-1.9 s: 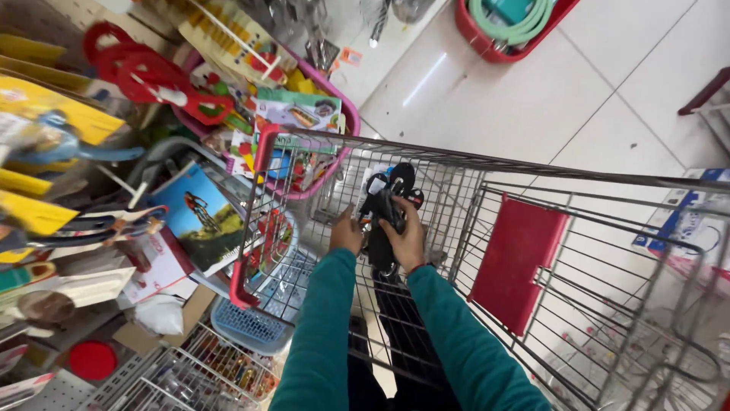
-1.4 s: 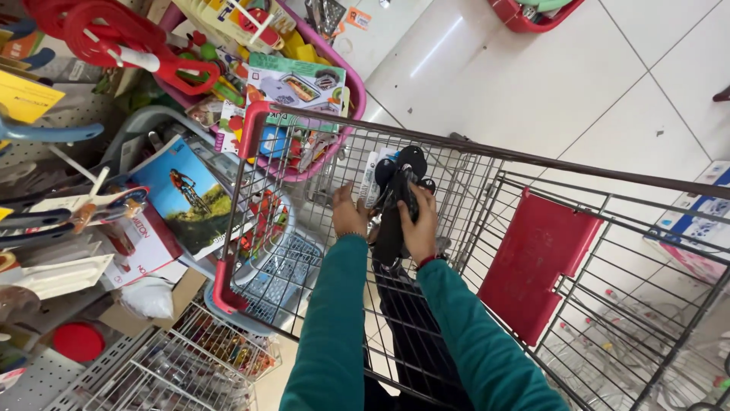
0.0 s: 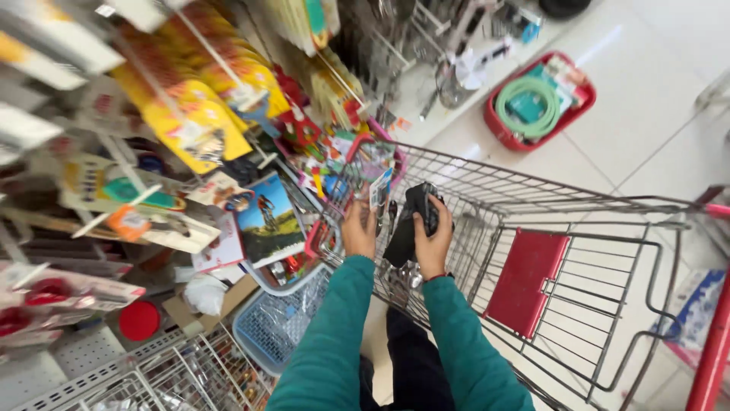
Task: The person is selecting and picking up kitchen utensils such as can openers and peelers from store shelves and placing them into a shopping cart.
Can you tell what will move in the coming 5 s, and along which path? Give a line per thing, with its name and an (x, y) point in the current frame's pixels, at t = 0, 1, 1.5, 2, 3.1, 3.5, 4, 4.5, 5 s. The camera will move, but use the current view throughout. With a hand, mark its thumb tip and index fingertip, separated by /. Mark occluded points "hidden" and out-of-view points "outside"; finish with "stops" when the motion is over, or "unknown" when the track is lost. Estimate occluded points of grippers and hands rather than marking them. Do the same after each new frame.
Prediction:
dark checked cloth: (408, 228) outside outside outside outside hidden outside outside outside
knife pack on blue and white card: (378, 194) outside outside outside outside hidden hidden hidden hidden
left hand: (374, 208)/(368, 209) outside outside outside outside unknown
right hand: (416, 214)/(428, 197) outside unknown

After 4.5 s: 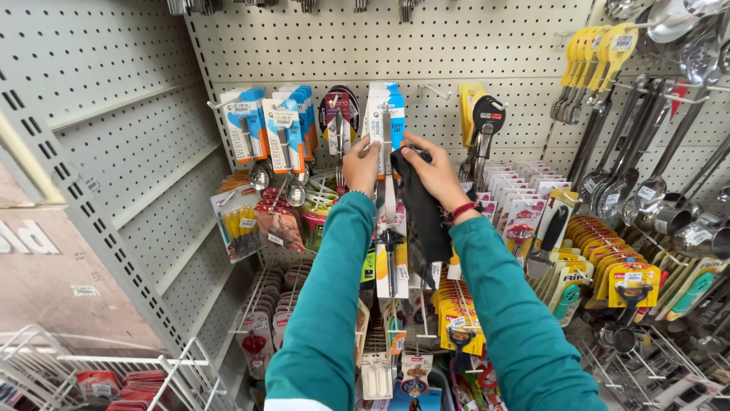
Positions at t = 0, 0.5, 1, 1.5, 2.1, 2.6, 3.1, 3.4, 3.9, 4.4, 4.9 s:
dark checked cloth: (422, 215) (424, 229) (523, 390) outside outside outside outside outside outside outside (497, 352)
knife pack on blue and white card: hidden hidden hidden hidden hidden hidden hidden hidden outside outside (472, 334)
left hand: (376, 142)/(371, 136) (382, 177)/(362, 149) (486, 323)/(492, 302) outside outside outside outside outside outside outside (458, 339)/(462, 325)
right hand: (404, 151)/(403, 133) (422, 174)/(434, 158) (544, 342)/(538, 337) outside outside outside outside outside outside outside (488, 315)/(500, 296)

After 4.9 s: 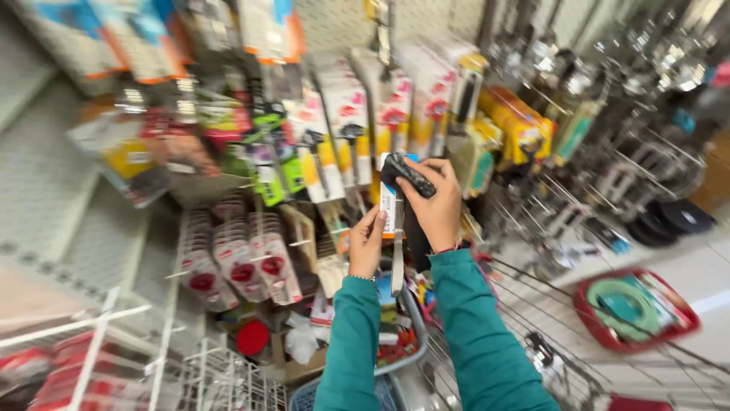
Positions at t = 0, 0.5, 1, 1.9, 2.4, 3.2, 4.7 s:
dark checked cloth: (413, 211) (338, 247) (342, 201) (345, 201) (333, 115) (323, 111) (489, 303)
knife pack on blue and white card: (395, 208) (255, 140) (307, 140) (308, 117) (283, 14) (283, 20) hidden
left hand: (383, 215)/(386, 203) (257, 173)/(255, 160) (290, 165)/(291, 151) (299, 138)/(296, 129) (275, 37)/(273, 32) (280, 46)/(268, 37) (479, 278)/(478, 268)
right hand: (401, 180)/(409, 159) (311, 233)/(301, 208) (354, 146)/(359, 125) (337, 150)/(339, 132) (304, 57)/(317, 21) (317, 63)/(321, 31) (504, 294)/(505, 287)

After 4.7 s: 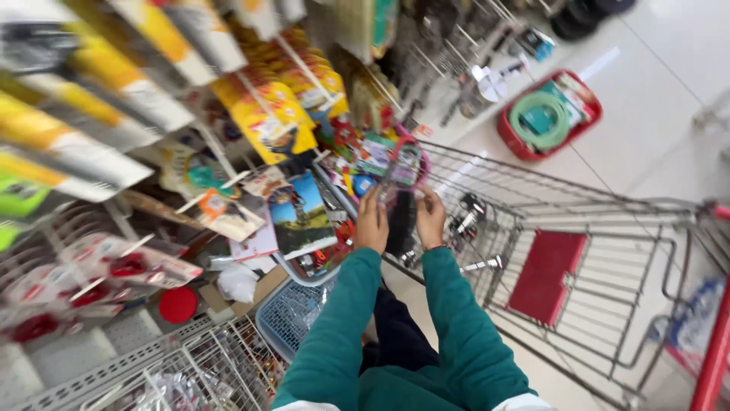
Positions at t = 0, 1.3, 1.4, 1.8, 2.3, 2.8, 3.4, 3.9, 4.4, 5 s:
left hand: (381, 202)/(379, 185) outside outside unknown

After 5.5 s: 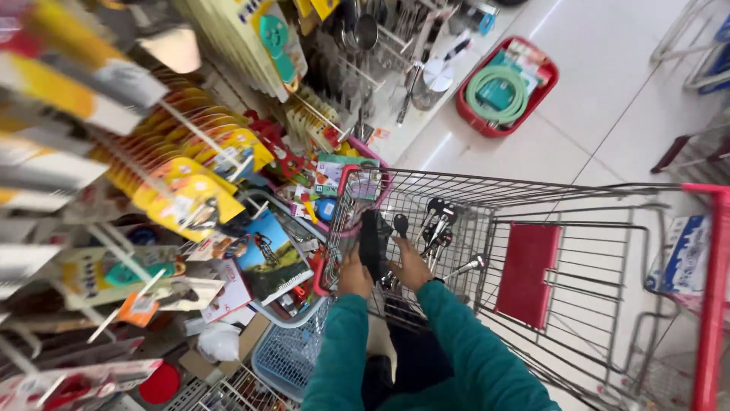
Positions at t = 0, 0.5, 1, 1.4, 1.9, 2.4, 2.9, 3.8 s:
dark checked cloth: (373, 242) (373, 239) (436, 261) (432, 270) (434, 273) (389, 246) outside outside
steel spoon set with black tag: hidden hidden hidden hidden (423, 247) (332, 225) outside outside
left hand: (365, 267)/(355, 241) (360, 276)/(351, 250) (399, 265)/(400, 248) (409, 265)/(413, 253) (418, 256)/(420, 251) (348, 254)/(345, 242) outside outside
right hand: (388, 263)/(393, 235) (367, 260)/(376, 225) (461, 255)/(458, 252) (427, 276)/(444, 265) (440, 265)/(448, 254) (394, 240)/(390, 231) outside outside

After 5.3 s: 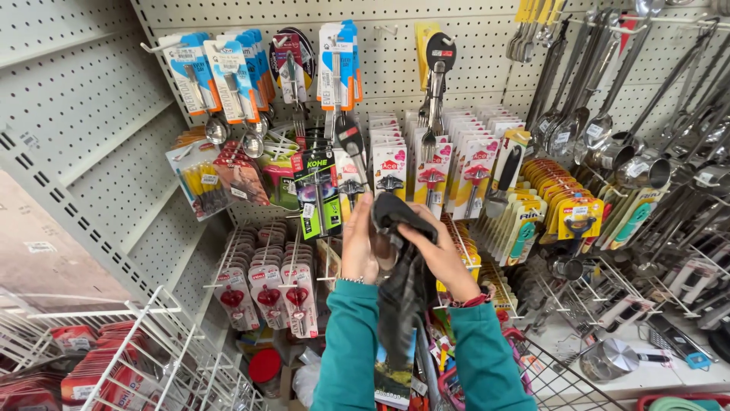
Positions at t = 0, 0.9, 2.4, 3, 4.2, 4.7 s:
dark checked cloth: (401, 272) (411, 166) (391, 183) (428, 243) outside outside
steel spoon set with black tag: (363, 177) (396, 93) (376, 77) (383, 70) hidden hidden
left hand: (365, 199)/(377, 196) (390, 99)/(392, 97) (375, 102)/(372, 88) (417, 195)/(422, 186) outside outside
right hand: (398, 231)/(395, 217) (405, 88)/(405, 80) (381, 114)/(384, 104) (435, 219)/(451, 203) outside outside

